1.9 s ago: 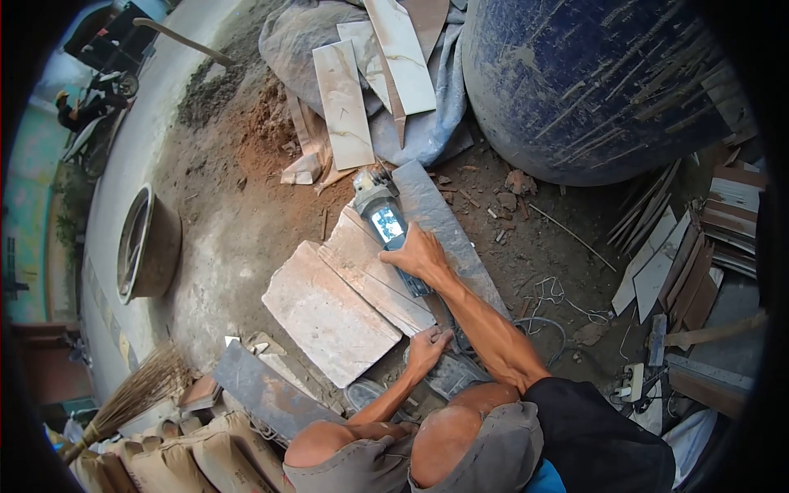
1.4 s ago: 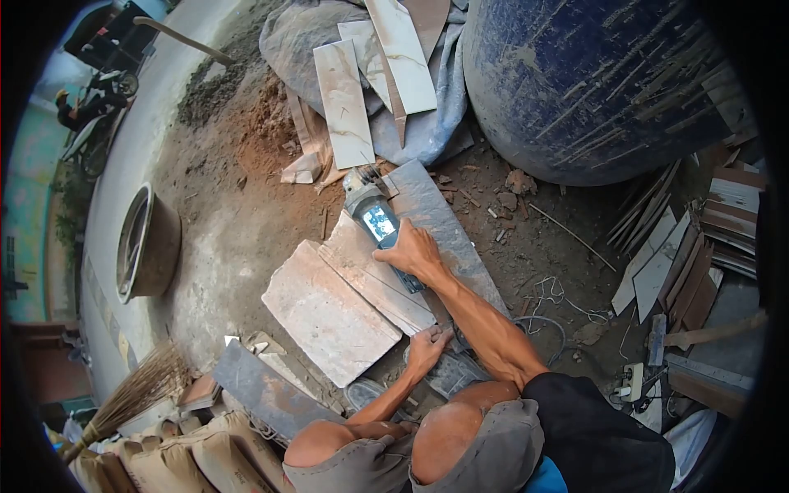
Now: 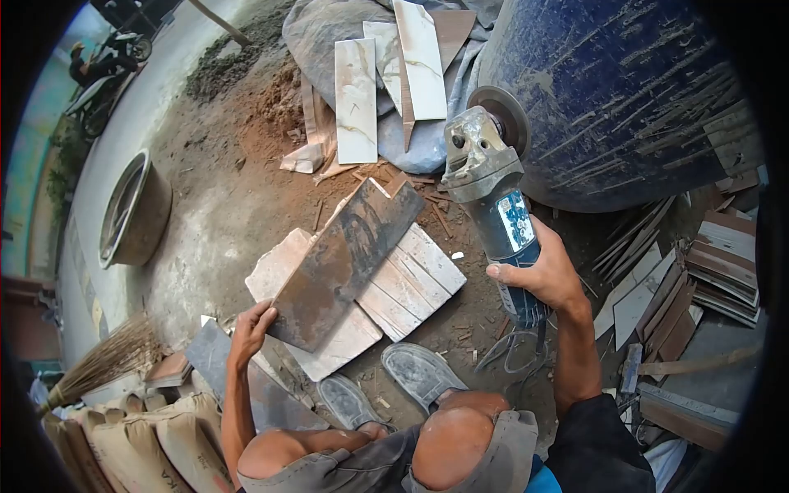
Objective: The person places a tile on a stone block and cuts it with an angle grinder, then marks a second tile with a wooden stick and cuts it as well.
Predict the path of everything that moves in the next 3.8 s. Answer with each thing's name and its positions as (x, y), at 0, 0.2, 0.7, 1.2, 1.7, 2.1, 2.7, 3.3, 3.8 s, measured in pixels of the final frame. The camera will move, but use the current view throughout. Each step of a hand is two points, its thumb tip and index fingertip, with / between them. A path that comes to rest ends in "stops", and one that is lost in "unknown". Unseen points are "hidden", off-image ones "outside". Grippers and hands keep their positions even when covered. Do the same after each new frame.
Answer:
angle grinder: (501, 210) (494, 228) (455, 250) (445, 251) (436, 255) stops
notched gray tile with large rust patches: (343, 264) (327, 276) (348, 266) (340, 271) stops
left hand: (273, 310)/(277, 304) (254, 331)/(252, 318) (308, 306)/(298, 294) (310, 300)/(299, 296) stops
right hand: (493, 270)/(501, 231) (501, 291)/(498, 244) (481, 282)/(459, 277) (468, 266)/(447, 276) (454, 268)/(440, 280) stops

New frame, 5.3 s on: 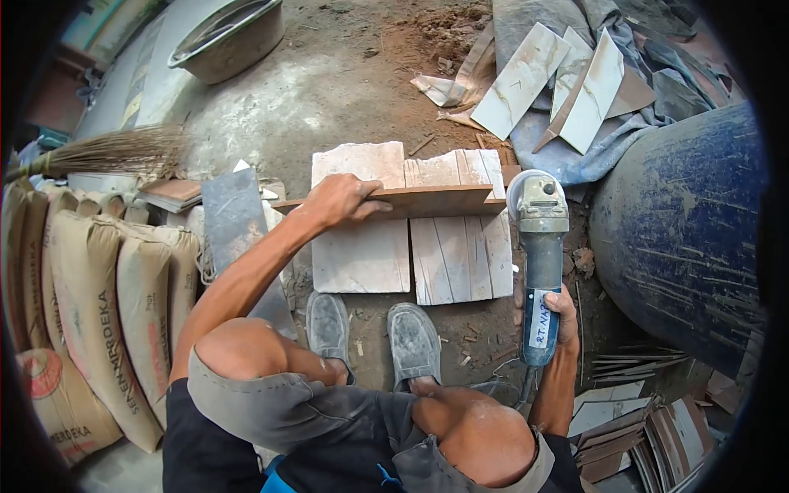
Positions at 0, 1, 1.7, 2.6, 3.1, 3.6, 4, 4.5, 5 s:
angle grinder: (542, 256) (562, 285) (542, 264) (531, 285) (534, 288) (537, 291) (539, 293) (545, 300) (562, 322)
notched gray tile with large rust patches: (401, 202) (285, 114) (280, 121) stops
rectangular gray tile with small rust patch: (243, 250) (243, 250) (243, 250) (243, 250) (243, 250) (254, 256) (260, 255) (261, 251) (364, 211)
left hand: (383, 208)/(367, 193) (261, 105)/(263, 116) (242, 114)/(240, 120) (213, 294)/(225, 299) (209, 282)/(213, 293) (210, 236)/(208, 242) (211, 239)/(221, 249) (210, 231)/(219, 236) (342, 164)/(344, 171)
right hand: (553, 294)/(527, 286) (564, 320)/(543, 305) (537, 301)/(525, 285) (524, 317)/(517, 297) unknown

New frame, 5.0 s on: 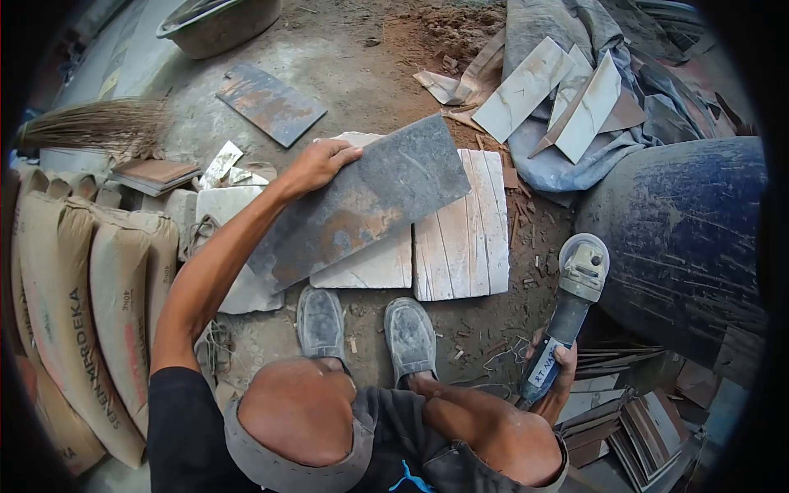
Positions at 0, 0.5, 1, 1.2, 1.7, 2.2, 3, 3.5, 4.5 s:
angle grinder: (567, 317) (575, 328) (564, 315) (563, 312) (560, 306) (554, 301) (557, 302) (562, 309) (556, 313)
notched gray tile with large rust patches: (271, 104) (271, 104) (271, 104) (271, 104) (271, 104) (272, 104) (292, 117) (379, 165) (423, 208)
rectangular gray tile with small rust patch: (360, 203) (437, 218) (435, 220) (434, 220) (438, 225) stops
left hand: (359, 152)/(355, 161) (483, 196)/(469, 191) (474, 191)/(468, 174) (449, 197)/(445, 172) (270, 155)/(264, 148) (262, 115)/(257, 125) (282, 136)/(284, 135) (376, 196)/(375, 188) (438, 249)/(432, 254)
right hand: (560, 348)/(549, 331) (564, 359)/(557, 338) (552, 343)/(550, 330) (548, 341)/(549, 322) (544, 338)/(547, 315) (543, 329)/(547, 315) (544, 331)/(543, 318) (546, 342)/(548, 320) (543, 346)/(547, 322)

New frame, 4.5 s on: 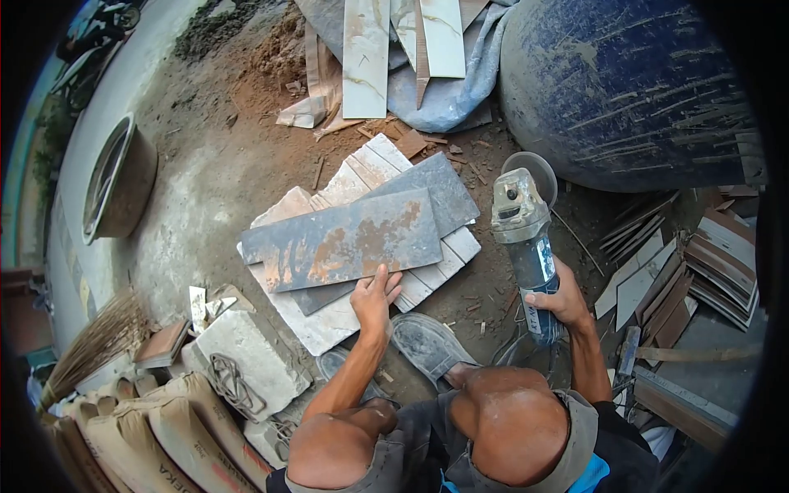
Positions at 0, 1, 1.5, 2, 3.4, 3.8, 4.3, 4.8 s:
angle grinder: (528, 250) (541, 261) (538, 258) (539, 254) (537, 249) (533, 248) (532, 248) (507, 239)
notched gray tile with large rust patches: (343, 242) (377, 225) hidden hidden hidden (396, 222) stops
left hand: (380, 266)/(383, 270) (357, 287)/(344, 216) unknown
right hand: (529, 298)/(528, 262) (540, 305)/(538, 272) (538, 301)/(538, 269) (539, 296)/(537, 264) (539, 291)/(536, 259) (535, 289)/(534, 258) (532, 289)/(533, 259) (507, 277)/(515, 250)

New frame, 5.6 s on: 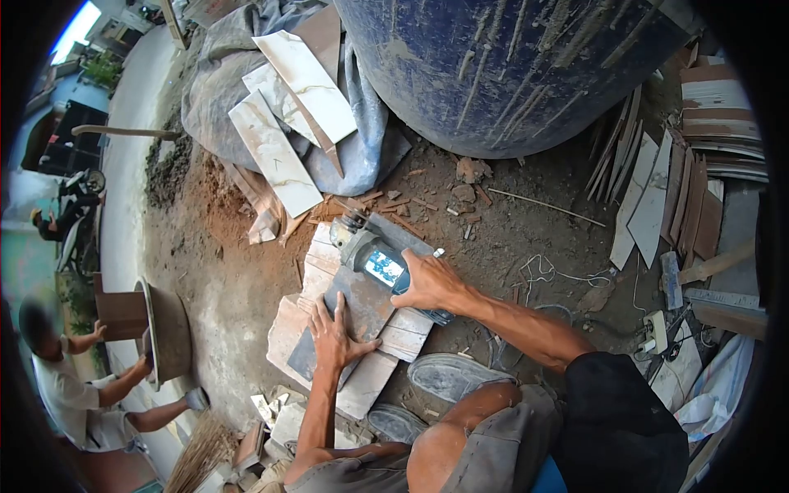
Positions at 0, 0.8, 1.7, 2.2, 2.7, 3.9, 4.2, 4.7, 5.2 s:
angle grinder: (380, 264) (381, 263) (439, 299) (442, 287) (446, 306) (394, 278) (454, 284) (486, 288) (442, 295)
notched gray tile with large rust patches: hidden hidden (361, 298) (362, 297) hidden (360, 299) (341, 306) (244, 347) (256, 414)
right hand: (400, 301)/(414, 263) (401, 299)/(415, 262) (462, 334)/(471, 299) (464, 327)/(472, 288) (467, 341)/(474, 304) (421, 317)/(431, 279) (470, 330)/(475, 284) (495, 330)/(499, 295) (458, 333)/(457, 301)

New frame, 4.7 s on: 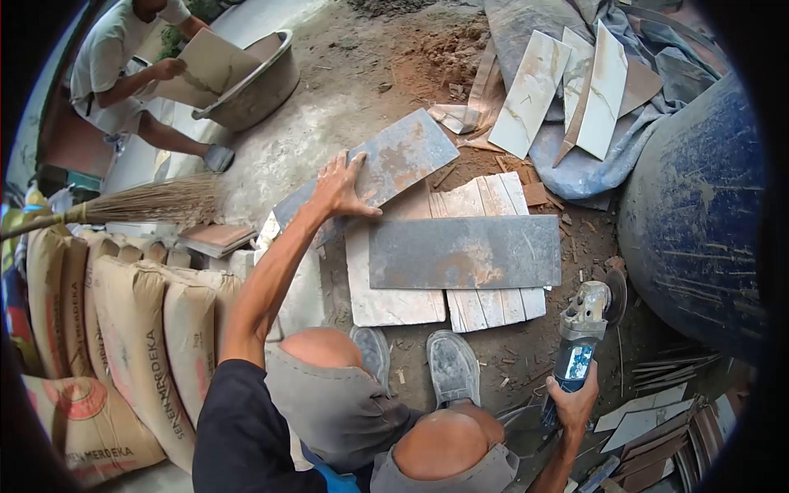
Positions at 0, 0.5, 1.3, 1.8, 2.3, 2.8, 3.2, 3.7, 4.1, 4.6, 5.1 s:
angle grinder: (577, 350) (559, 324) (556, 321) (552, 275) (543, 259) (545, 236) (537, 219) (535, 215) stops
notched gray tile with large rust patches: (367, 174) (283, 229) (286, 249) (313, 239) stops
rectangular gray tile with small rust patch: (466, 251) (466, 251) (466, 251) (460, 254) (462, 250) (467, 236) (463, 232) stops
left hand: (373, 217)/(362, 154) (317, 239)/(276, 206) (319, 253)/(277, 234) (437, 243)/(423, 198) (471, 296)/(485, 222) (487, 276)/(490, 208) (494, 278)/(501, 214) stops
right hand: (552, 380)/(576, 362) (538, 357)/(559, 337) (533, 352)/(554, 331) (533, 308)/(558, 290) (531, 293)/(554, 276) (535, 271)/(556, 257) (530, 254)/(551, 239) (529, 251)/(549, 236) (528, 250)/(549, 235) stops

